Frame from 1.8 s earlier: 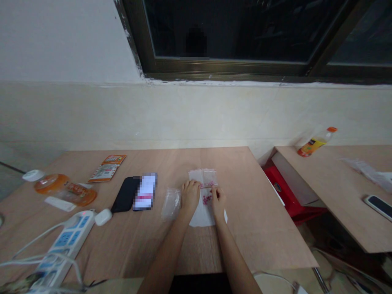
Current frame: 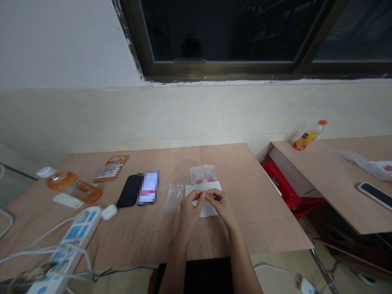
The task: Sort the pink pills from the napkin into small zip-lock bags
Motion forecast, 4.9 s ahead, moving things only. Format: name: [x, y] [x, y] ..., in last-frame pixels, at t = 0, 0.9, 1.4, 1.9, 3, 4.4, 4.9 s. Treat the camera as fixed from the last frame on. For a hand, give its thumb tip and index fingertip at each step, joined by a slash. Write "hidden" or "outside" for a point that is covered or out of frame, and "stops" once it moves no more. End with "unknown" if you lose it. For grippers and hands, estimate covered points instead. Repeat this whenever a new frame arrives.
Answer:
small clear zip-lock bag: [203, 194] [203, 198] [204, 196] [208, 196] [209, 190] [201, 195] [196, 190]
left hand: [206, 195]/[206, 197] [205, 196]/[205, 201] [205, 197]/[207, 202] [203, 198]/[204, 205] [196, 192]/[200, 190] [195, 195]/[196, 189] [188, 193]/[192, 190]
right hand: [205, 195]/[203, 195] [204, 199]/[203, 200] [205, 197]/[205, 201] [214, 192]/[212, 194] [222, 185]/[212, 189] unknown

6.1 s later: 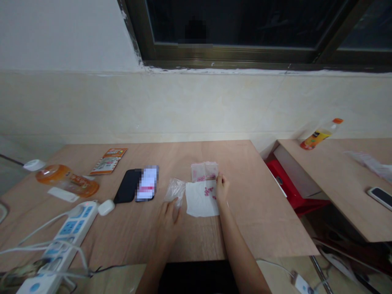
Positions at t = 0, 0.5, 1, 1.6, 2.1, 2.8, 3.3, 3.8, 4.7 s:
small clear zip-lock bag: hidden hidden [205, 173] [205, 173] [205, 174] [203, 178] [201, 184] [206, 192] [206, 192]
left hand: [179, 207]/[178, 199] [184, 190]/[181, 179] [185, 190]/[180, 178] [209, 189]/[208, 179] [206, 184]/[206, 175] [192, 181]/[189, 181] [191, 180]/[186, 179] [203, 192]/[203, 190] [206, 193]/[205, 193]
right hand: [220, 173]/[217, 183] [219, 173]/[215, 182] [217, 173]/[214, 182] [217, 174]/[214, 181] [218, 174]/[215, 181] [233, 174]/[229, 179] [211, 187]/[208, 192] [210, 192]/[210, 196] [206, 197]/[203, 197]

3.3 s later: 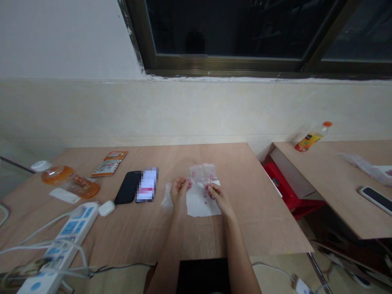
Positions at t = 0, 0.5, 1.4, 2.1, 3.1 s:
small clear zip-lock bag: [199, 184] [204, 191] [204, 192] [198, 196] [205, 193]
bunch of pink pills: [190, 185] hidden hidden hidden [197, 193]
left hand: [189, 180]/[185, 179] [201, 192]/[201, 189] [204, 192]/[203, 192] [191, 191]/[190, 191] [194, 188]/[192, 188]
right hand: [208, 187]/[206, 191] [207, 191]/[207, 195] [204, 196]/[201, 197] [204, 199]/[204, 204] [216, 190]/[215, 195]

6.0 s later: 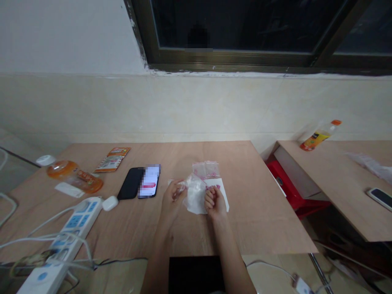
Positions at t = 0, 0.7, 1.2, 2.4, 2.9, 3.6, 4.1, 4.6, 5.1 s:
small clear zip-lock bag: [194, 187] [174, 185] [174, 188] [174, 189] [173, 193] stops
left hand: [188, 190]/[184, 181] [173, 191]/[166, 181] [173, 191]/[168, 183] [185, 185]/[179, 176] [197, 183]/[196, 175] [212, 183]/[214, 178] [214, 184]/[217, 178] [216, 183]/[216, 174] [202, 179]/[199, 174]
right hand: [212, 185]/[214, 195] [216, 182]/[217, 193] [225, 180]/[220, 189] [212, 175]/[209, 183] [214, 175]/[209, 181] [240, 175]/[227, 171] [239, 178]/[228, 176] [238, 180]/[229, 180] [227, 181]/[222, 181]

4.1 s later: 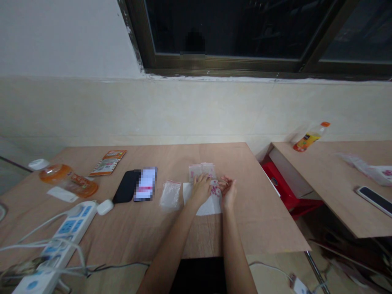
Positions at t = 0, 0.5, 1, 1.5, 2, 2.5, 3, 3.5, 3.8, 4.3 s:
small clear zip-lock bag: [203, 175] [203, 175] [204, 176] [203, 185] [202, 188] [202, 189] [201, 190] [204, 190] [203, 188] [202, 187]
bunch of pink pills: hidden hidden [195, 177] [195, 187] hidden hidden hidden [204, 195] [197, 188] [195, 190]
left hand: [211, 186]/[213, 180] [212, 185]/[212, 175] [197, 181]/[195, 176] [187, 186]/[183, 182] [202, 191]/[203, 193] [200, 193]/[203, 195] [198, 193]/[200, 198] [199, 193]/[200, 197] [194, 186]/[195, 185] [194, 186]/[192, 186]
right hand: [234, 180]/[224, 177] [234, 181]/[225, 181] [223, 183]/[218, 182] [209, 187]/[207, 191] [202, 193]/[201, 195] [202, 194]/[201, 198] [202, 193]/[202, 198] [211, 188]/[210, 191] [212, 187]/[212, 194] [214, 185]/[211, 189]

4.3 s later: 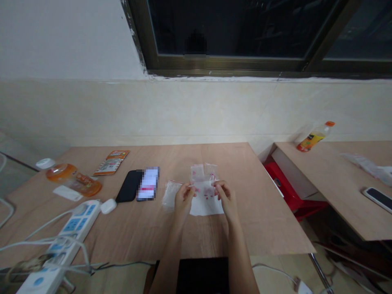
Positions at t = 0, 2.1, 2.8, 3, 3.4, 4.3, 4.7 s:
small clear zip-lock bag: [205, 187] [194, 187] [174, 190] [172, 192] stops
bunch of pink pills: [197, 189] [211, 195] [214, 191] stops
left hand: [197, 186]/[194, 185] [185, 188]/[183, 179] [170, 198]/[172, 195] [171, 201]/[172, 195] [174, 210]/[171, 202] [186, 189]/[183, 179] [186, 189]/[183, 179]
right hand: [217, 185]/[214, 189] [213, 185]/[212, 195] [228, 174]/[222, 182] [223, 173]/[219, 183] [222, 173]/[219, 183] [223, 173]/[217, 181] [223, 172]/[217, 180]

